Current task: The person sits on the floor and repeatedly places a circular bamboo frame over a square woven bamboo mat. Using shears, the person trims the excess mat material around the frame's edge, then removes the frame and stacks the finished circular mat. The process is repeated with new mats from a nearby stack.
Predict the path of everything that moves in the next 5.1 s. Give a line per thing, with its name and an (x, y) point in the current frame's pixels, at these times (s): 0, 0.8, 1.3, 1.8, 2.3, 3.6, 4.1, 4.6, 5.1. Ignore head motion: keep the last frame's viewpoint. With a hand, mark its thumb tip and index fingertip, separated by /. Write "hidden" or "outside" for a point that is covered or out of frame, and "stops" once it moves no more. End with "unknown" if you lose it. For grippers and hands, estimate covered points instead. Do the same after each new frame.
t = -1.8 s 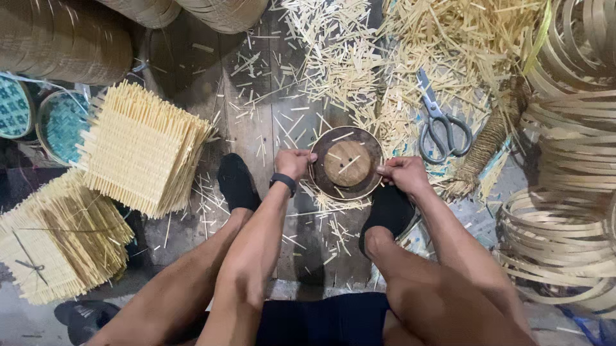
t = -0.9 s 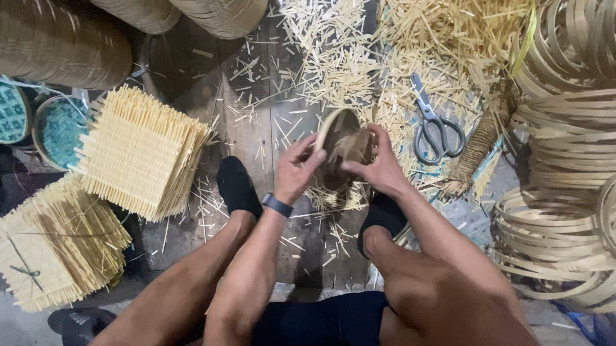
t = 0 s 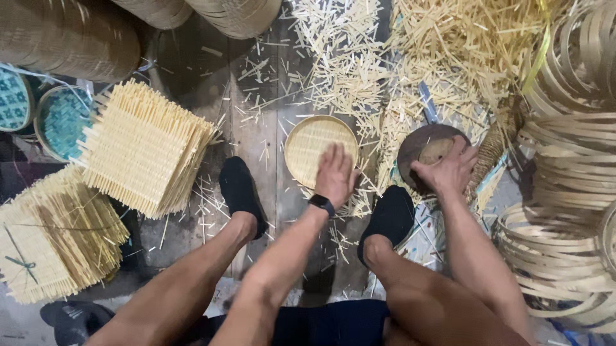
round dark wooden mold with knob: (433, 157) (427, 160) (402, 152) (329, 156) (331, 156) hidden hidden hidden hidden
woven bamboo mat: (137, 149) (137, 149) (137, 149) (137, 149) (91, 150) (335, 156) (330, 156) (338, 165) (338, 165)
thin bamboo hoop: hidden hidden hidden hidden hidden hidden outside outside (593, 273)
left hand: (354, 173)/(344, 154) outside (292, 87)/(290, 72) (233, 146)/(224, 124) (121, 147)/(128, 148) (299, 161)/(295, 155) (292, 159)/(274, 144) (288, 146)/(266, 127) (404, 177)/(411, 153)
right hand: (417, 166)/(458, 138) (409, 169)/(454, 141) (416, 150)/(411, 132) (362, 166)/(360, 170) (376, 170)/(370, 174) (372, 165)/(375, 157) (561, 195)/(599, 191) (612, 279)/outside (590, 234)/(590, 226)

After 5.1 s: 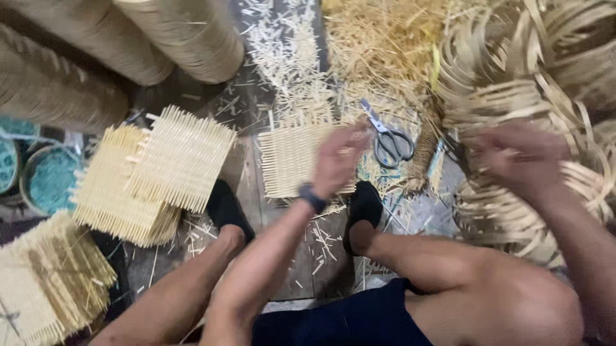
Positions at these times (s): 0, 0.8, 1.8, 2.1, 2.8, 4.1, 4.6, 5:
woven bamboo mat: (303, 161) (303, 161) (303, 161) (303, 161) (303, 161) (320, 158) (319, 155) (320, 152)
thin bamboo hoop: (501, 184) (333, 202) (305, 154) (301, 154) (309, 157) (312, 156) stops
left hand: (356, 141)/(356, 122) (292, 120)/(302, 163) (262, 129)/(263, 142) (255, 129)/(260, 141) (279, 161)/(274, 156) (309, 131)/(307, 126) stops
right hand: (483, 148)/(481, 144) (309, 164)/(311, 156) (343, 122)/(334, 133) (337, 141)/(333, 135) (343, 155)/(347, 150) (299, 198)/(296, 161) (300, 196)/(296, 164) (299, 190)/(293, 162)

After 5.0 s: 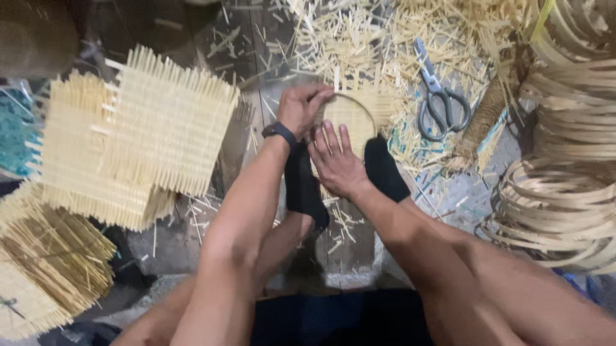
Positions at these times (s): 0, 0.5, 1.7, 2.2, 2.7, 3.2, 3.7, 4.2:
round dark wooden mold with knob: hidden hidden (329, 118) (335, 122) (340, 126) (334, 128) stops
metal shears: (436, 93) (436, 93) (429, 94) (406, 111) (390, 103) (405, 106) (393, 104) (387, 102)
woven bamboo mat: (345, 127) (334, 136) (339, 125) (346, 126) (350, 130) (343, 131) stops
thin bamboo hoop: (339, 133) (334, 134) (335, 121) (342, 122) (346, 126) (341, 128) stops
left hand: (328, 92)/(328, 87) (326, 88)/(324, 91) (356, 131)/(318, 92) (357, 142)/(342, 98) (354, 149)/(351, 103) (346, 152)/(342, 104) (348, 150)/(343, 99) (357, 153)/(338, 100)
right hand: (313, 169)/(308, 136) (345, 89)/(346, 92) (429, 126)/(443, 109) (402, 128)/(424, 104) (409, 115)/(425, 101) (410, 115)/(421, 99) (401, 120)/(421, 99) (404, 118)/(422, 101)

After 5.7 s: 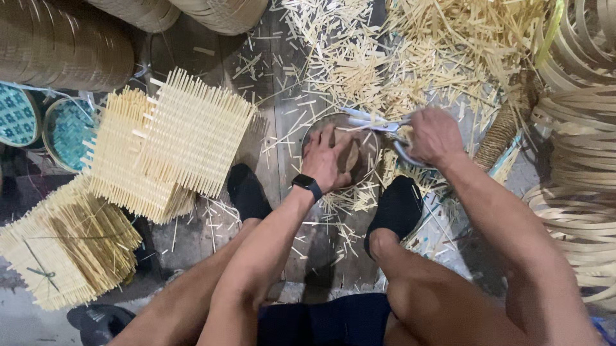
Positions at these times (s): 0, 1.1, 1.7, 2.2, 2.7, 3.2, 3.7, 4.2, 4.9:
round dark wooden mold with knob: (339, 151) (346, 162) (346, 162) (348, 150) (363, 146) (435, 138) (448, 144) (443, 140) (413, 135)
metal shears: (390, 127) (443, 106) stops
woven bamboo mat: hidden hidden hidden hidden (351, 141) (332, 144) (352, 117) hidden hidden
thin bamboo hoop: (339, 152) (348, 162) (346, 163) (349, 152) (355, 142) (332, 144) (352, 117) hidden hidden
left hand: (345, 180)/(354, 135) (345, 126)/(344, 121) (313, 159)/(311, 158) (323, 171)/(324, 175) (334, 166)/(324, 145) (298, 125)/(298, 125) (329, 162)/(345, 146) unknown
right hand: (407, 139)/(421, 123) (378, 148)/(382, 148) (379, 168)/(380, 168) (377, 169)/(380, 173) (358, 168)/(388, 138) (431, 151)/(459, 121) (422, 158)/(467, 117) (418, 154)/(460, 113) (423, 139)/(430, 114)

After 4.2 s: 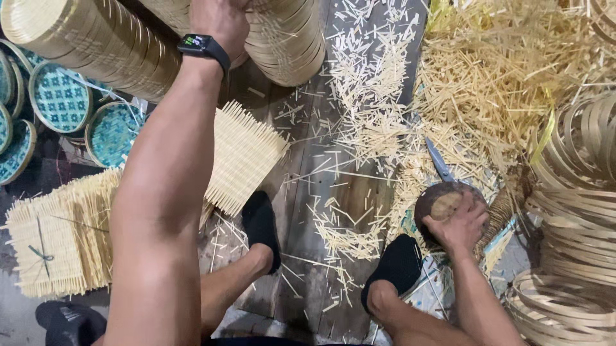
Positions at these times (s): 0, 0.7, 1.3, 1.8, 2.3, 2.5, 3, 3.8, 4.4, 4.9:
round dark wooden mold with knob: (449, 211) (424, 201) (352, 197) hidden hidden hidden hidden hidden hidden hidden
woven bamboo mat: (236, 157) (236, 157) (225, 157) (360, 197) (356, 198) (349, 196) (360, 211) stops
thin bamboo hoop: hidden hidden hidden hidden hidden hidden outside (391, 319) (372, 194) (360, 242)
right hand: (425, 220)/(466, 191) (433, 206)/(441, 186) (391, 208)/(387, 211) (392, 207)/(397, 200) (388, 206)/(396, 200) (430, 212)/(450, 201) outside (375, 279)/(373, 267) (458, 203)/(419, 210) (415, 211)/(413, 236)

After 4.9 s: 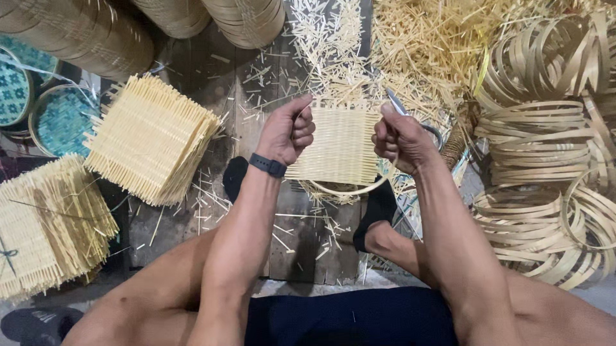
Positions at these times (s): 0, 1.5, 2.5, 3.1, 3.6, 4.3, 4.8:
metal shears: (404, 113) (404, 113) (404, 113) (404, 113) (404, 113) (404, 113) (406, 131)
woven bamboo mat: (334, 145) (334, 145) (344, 138) (346, 134) (337, 139) (355, 120) (332, 147)
thin bamboo hoop: (345, 149) (332, 147) (338, 141) (341, 136) (337, 143) (353, 124) (329, 147)
left hand: (306, 97)/(301, 115) (297, 144)/(295, 141) (333, 112)/(332, 106) (334, 109)/(334, 106) (332, 113)/(331, 115) (344, 132)/(340, 123) (331, 165)/(311, 138)
right hand: (387, 108)/(388, 133) (363, 146)/(367, 143) (319, 174)/(326, 129) (317, 174)/(322, 147) (343, 114)/(344, 110) (448, 123)/(452, 123) (411, 158)/(419, 145)

